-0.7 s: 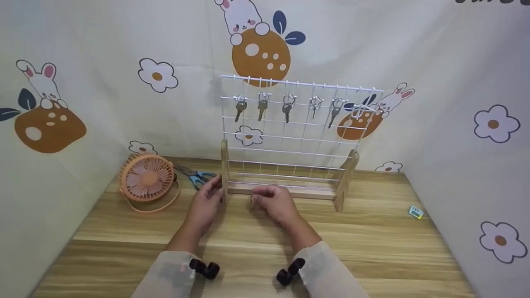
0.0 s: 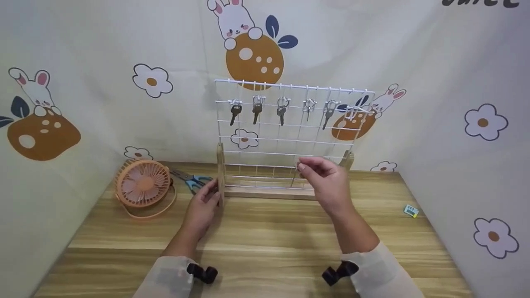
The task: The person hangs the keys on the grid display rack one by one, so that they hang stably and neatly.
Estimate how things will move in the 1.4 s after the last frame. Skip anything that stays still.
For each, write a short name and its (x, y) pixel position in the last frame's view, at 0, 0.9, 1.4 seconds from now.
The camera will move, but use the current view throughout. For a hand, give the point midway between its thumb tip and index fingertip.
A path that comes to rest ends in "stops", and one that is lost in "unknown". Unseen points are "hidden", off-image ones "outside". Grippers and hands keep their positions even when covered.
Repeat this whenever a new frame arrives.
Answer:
small metal key on a ring: (295, 175) (367, 129) (364, 127)
right hand: (297, 166) (374, 116) (370, 114)

